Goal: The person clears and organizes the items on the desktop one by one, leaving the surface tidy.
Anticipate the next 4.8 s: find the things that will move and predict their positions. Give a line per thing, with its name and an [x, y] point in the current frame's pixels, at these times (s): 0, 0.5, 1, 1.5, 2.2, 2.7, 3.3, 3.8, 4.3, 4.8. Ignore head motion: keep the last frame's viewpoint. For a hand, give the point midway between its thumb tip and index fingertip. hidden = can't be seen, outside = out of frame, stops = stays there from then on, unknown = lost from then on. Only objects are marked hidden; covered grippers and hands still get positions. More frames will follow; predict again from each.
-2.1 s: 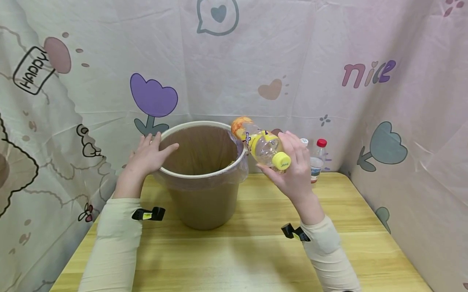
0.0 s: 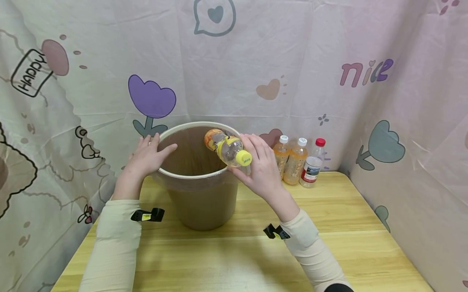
yellow-capped plastic bottle: [225, 147] [203, 171] stops
right hand: [230, 152] [229, 155] [235, 157] [247, 162] [267, 177] [281, 184] [298, 186] [309, 184] [318, 178] [321, 169]

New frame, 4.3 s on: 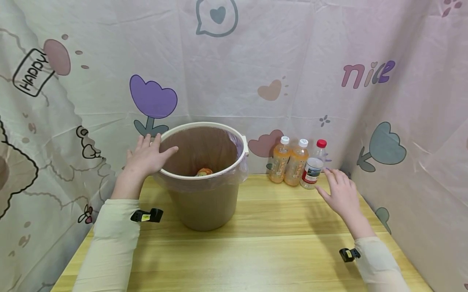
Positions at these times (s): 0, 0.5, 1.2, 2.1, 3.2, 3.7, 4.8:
red-capped water bottle: [314, 166] [314, 166] [314, 166] [314, 166] [314, 167] [315, 170] [314, 177]
right hand: [319, 180] [322, 170] [321, 160] [317, 150] [316, 156] [319, 159] [316, 171]

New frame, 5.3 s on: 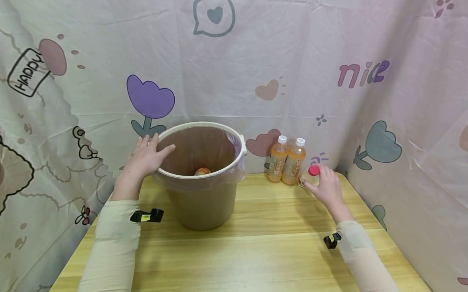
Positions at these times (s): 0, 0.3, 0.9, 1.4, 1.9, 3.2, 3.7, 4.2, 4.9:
red-capped water bottle: [309, 177] [308, 178] [306, 183] [303, 184] [296, 181] [275, 166] [271, 157] [268, 151] [259, 145]
right hand: [308, 174] [306, 176] [305, 181] [301, 184] [296, 183] [275, 174] [272, 167] [269, 161] [261, 158]

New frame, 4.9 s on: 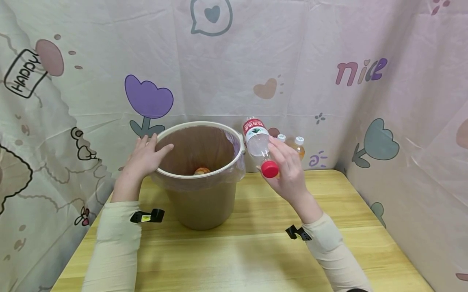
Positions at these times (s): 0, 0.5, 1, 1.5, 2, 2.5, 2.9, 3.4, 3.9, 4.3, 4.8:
red-capped water bottle: [258, 144] [246, 145] [237, 147] [232, 146] [227, 146] [213, 152] hidden hidden hidden hidden hidden
right hand: [260, 156] [249, 158] [239, 160] [233, 159] [224, 157] [217, 164] [214, 172] [220, 174] [233, 177] [242, 180] [254, 181]

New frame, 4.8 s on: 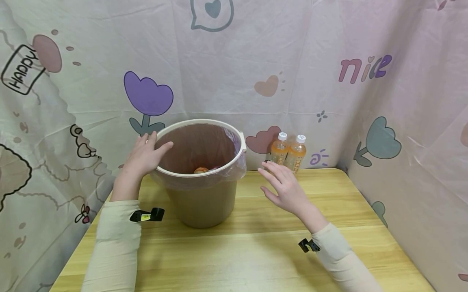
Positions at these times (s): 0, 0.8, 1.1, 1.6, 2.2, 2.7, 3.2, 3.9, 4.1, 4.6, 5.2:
right hand: [255, 180] [274, 177] [281, 175] [289, 170] [292, 164] [298, 157] [297, 150] [295, 147] [295, 147] [295, 149] [296, 154]

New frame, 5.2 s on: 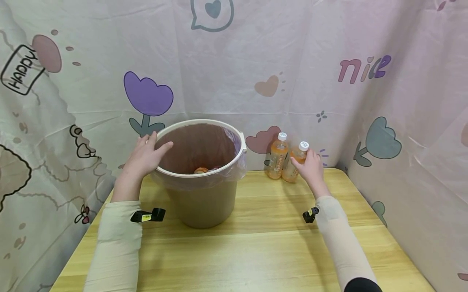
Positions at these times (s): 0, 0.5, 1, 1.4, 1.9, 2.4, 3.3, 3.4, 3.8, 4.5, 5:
white-capped orange drink bottle: [294, 163] [295, 167] [294, 170] [294, 171] [293, 170] [291, 169] [287, 169] [287, 169] [283, 166] [275, 157] [266, 148]
right hand: [296, 154] [296, 160] [294, 165] [292, 167] [289, 169] [287, 170] [284, 170] [283, 170] [280, 169] [273, 161] [264, 157]

